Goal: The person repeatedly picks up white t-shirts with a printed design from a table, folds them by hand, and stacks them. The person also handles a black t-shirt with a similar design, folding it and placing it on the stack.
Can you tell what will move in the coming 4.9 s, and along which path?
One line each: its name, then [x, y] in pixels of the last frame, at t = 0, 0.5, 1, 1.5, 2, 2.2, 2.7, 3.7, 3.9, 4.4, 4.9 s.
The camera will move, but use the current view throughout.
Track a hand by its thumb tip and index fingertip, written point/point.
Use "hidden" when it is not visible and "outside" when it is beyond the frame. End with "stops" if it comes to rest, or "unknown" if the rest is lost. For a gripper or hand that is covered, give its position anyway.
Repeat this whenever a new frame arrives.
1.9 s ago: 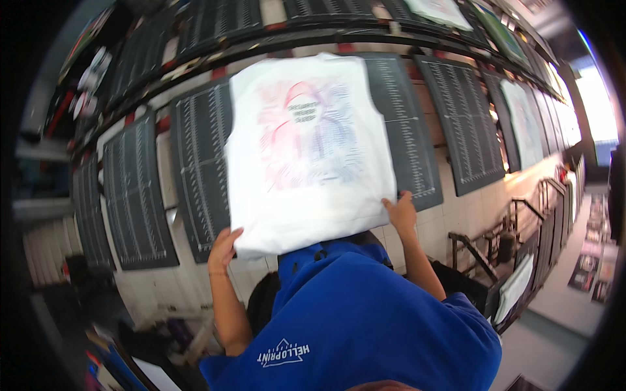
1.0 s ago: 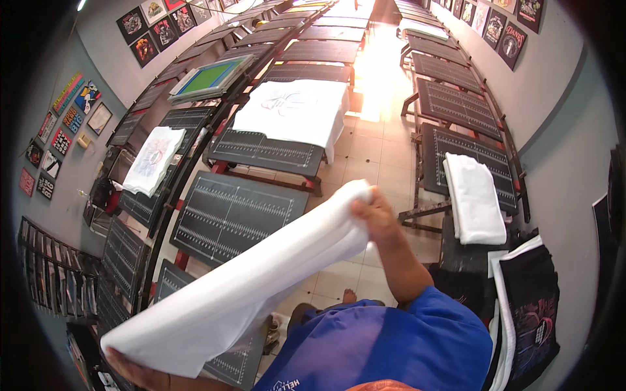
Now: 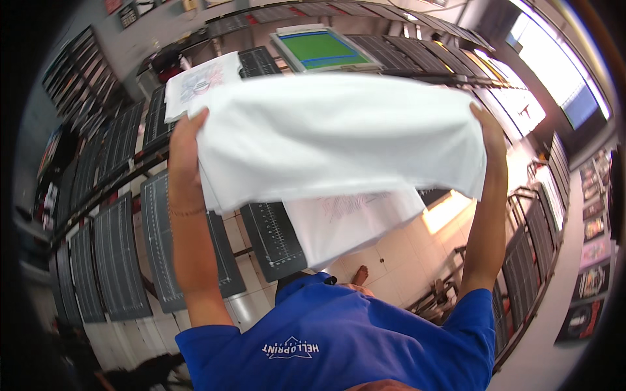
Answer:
white printed shirts: [337, 137] [338, 176] [334, 182] [335, 184] [349, 181] [425, 142] [543, 163] [551, 209] [537, 219] stops
left hand: [205, 110]/[214, 102] [307, 256]/[304, 250] [304, 269]/[298, 270] [306, 257]/[296, 261] [292, 233]/[286, 229] [303, 126]/[289, 123] [510, 86]/[506, 84] [563, 178]/[563, 182] [537, 185]/[539, 188] [547, 172]/[548, 169] [544, 174]/[543, 174]
right hand: [471, 107]/[463, 110] [412, 191]/[406, 191] [414, 208]/[415, 207] [410, 200]/[411, 196] [412, 188]/[404, 191] [467, 152]/[456, 147] [561, 203]/[562, 204] [558, 219]/[555, 226] [528, 214]/[525, 216] [541, 188]/[537, 190] [537, 187]/[533, 189]

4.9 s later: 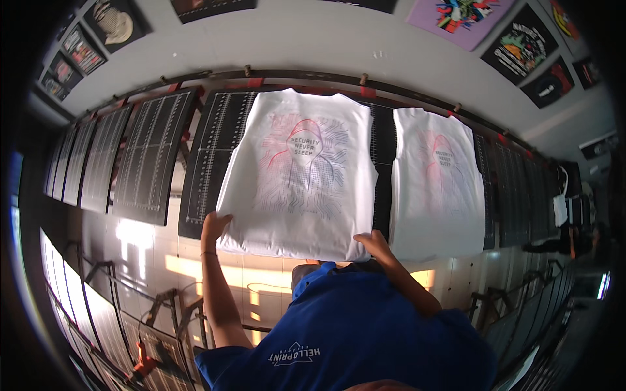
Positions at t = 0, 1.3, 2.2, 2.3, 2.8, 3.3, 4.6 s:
stack of white printed shirts: [301, 174] [499, 126] [447, 200] [442, 199] [439, 192] [439, 187] [522, 240]
left hand: [229, 217]/[224, 217] [508, 88]/[506, 94] [396, 253]/[386, 233] [391, 255]/[382, 236] [381, 250]/[373, 232] [397, 192]/[382, 188] [485, 217]/[468, 194]
right hand: [357, 239]/[362, 241] [584, 165]/[579, 159] [490, 239]/[483, 237] [484, 245]/[478, 243] [481, 245]/[483, 245] [474, 206]/[473, 207] [552, 256]/[545, 247]

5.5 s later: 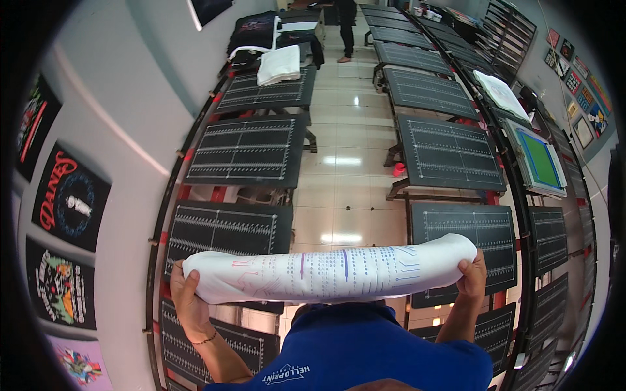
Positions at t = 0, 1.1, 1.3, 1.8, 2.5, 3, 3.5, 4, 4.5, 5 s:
stack of white printed shirts: [328, 274] [300, 51] [290, 51] [263, 62] [267, 88] [265, 89] [267, 84] [268, 78] [267, 79] [256, 69]
thin bundle of folded plain white fabric: [279, 65] [279, 65] [279, 65] [279, 65] [279, 65] [281, 60] [288, 41] [295, 47] stops
left hand: [195, 271]/[193, 258] [242, 35]/[235, 35] [237, 29]/[231, 33] [204, 66]/[210, 70] [260, 111]/[259, 113] [290, 103]/[287, 111] [288, 101]/[287, 107] [288, 92]/[287, 97] [287, 84]/[286, 92] [246, 73]/[246, 74]
right hand: [461, 263]/[450, 248] [379, 50]/[377, 53] [347, 34]/[343, 37] [298, 67]/[293, 63] [306, 61]/[309, 61] [291, 58]/[291, 64] [296, 30]/[295, 35] [313, 57]/[312, 62] [294, 58]/[291, 70] [263, 48]/[260, 54]

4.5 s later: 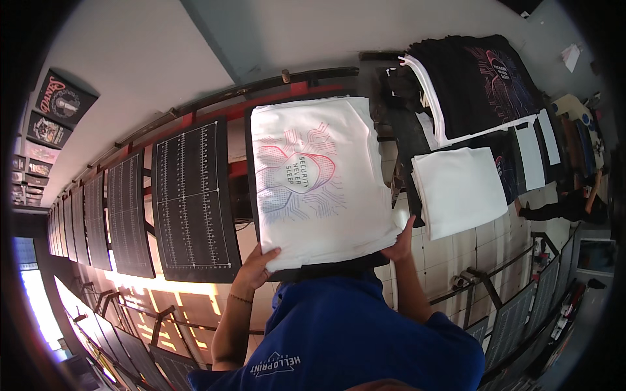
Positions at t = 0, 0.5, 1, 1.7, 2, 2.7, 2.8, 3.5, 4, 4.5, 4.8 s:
stack of white printed shirts: [321, 183] [313, 163] [316, 132] [319, 181] [327, 175] stops
left hand: [278, 249]/[280, 242] [241, 173]/[256, 164] [245, 170]/[255, 162] [282, 254]/[272, 241] [267, 241]/[268, 236] outside outside/[521, 384] [541, 359]/[539, 360] [576, 211]/[575, 212] [527, 128]/[519, 122] [528, 112]/[525, 111]
right hand: [407, 216]/[378, 214] [379, 155]/[373, 146] [396, 145]/[391, 137] [381, 228]/[386, 217] [405, 253]/[411, 250] [444, 321]/[443, 319] [448, 325]/[445, 324] [514, 276]/[512, 273] [526, 158]/[517, 155] [529, 109]/[527, 108] [543, 100]/[539, 94]

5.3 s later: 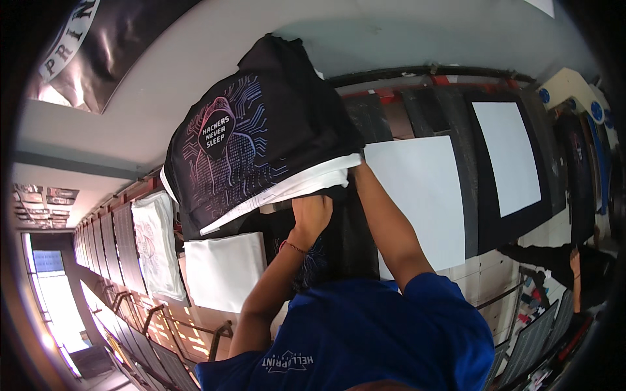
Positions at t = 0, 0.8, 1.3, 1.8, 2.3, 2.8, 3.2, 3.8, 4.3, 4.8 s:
stack of black and white printed shirts: [256, 132] [242, 144] [241, 148] [235, 151] [237, 147] [270, 151] [346, 166] [416, 233] [430, 326] [430, 326]
folded black printed shirt: [313, 256] [313, 256] [313, 256] [313, 256] [313, 256] [313, 256] [313, 256] [313, 256] [315, 251] [277, 280]
left hand: [323, 193]/[321, 180] [245, 212]/[252, 195] [264, 201]/[265, 191] [234, 202]/[233, 186] [188, 184]/[189, 168] [229, 130]/[240, 114] [316, 106]/[335, 98] [315, 182]/[326, 187] [298, 233]/[283, 222] [249, 317]/[256, 305]
right hand: [337, 121]/[329, 126] [358, 93]/[339, 106] [307, 130]/[317, 131] [313, 83]/[307, 91] [321, 94]/[313, 97] [522, 234]/[531, 206] [530, 289]/[539, 274] [481, 336]/[479, 313] [337, 263]/[351, 254] [296, 300]/[300, 270]

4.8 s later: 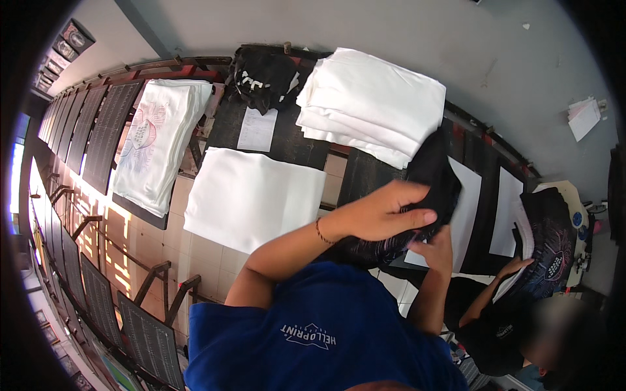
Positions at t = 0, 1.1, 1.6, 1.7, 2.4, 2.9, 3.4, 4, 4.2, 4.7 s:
thin bundle of folded plain white fabric: [252, 197] [252, 197] [252, 197] [252, 197] [252, 197] [252, 197] [259, 201] [250, 201] [248, 192] [263, 42]
folded black printed shirt: [425, 200] [253, 69] [253, 69] [253, 69] [253, 69] [253, 69] [253, 69] [253, 69] [253, 69] hidden
thick stack of folded plain white fabric: [372, 105] [376, 111] [368, 111] [370, 109] [399, 174] [398, 143] stops
left hand: [435, 218]/[414, 215] [309, 75]/[312, 87] [308, 79]/[319, 90] [309, 79]/[319, 90] [409, 91]/[396, 96] [375, 74]/[369, 69] [203, 197]/[199, 202] [201, 199]/[207, 189] [193, 194]/[199, 178] [206, 38]/[214, 44]
right hand: [409, 233]/[420, 206] [432, 137]/[423, 140] [416, 126]/[404, 126] [419, 126]/[407, 125] [408, 226]/[395, 218] [387, 211]/[378, 205] [304, 223]/[315, 217] [305, 219]/[302, 217] [305, 217]/[306, 207] [343, 58]/[337, 64]

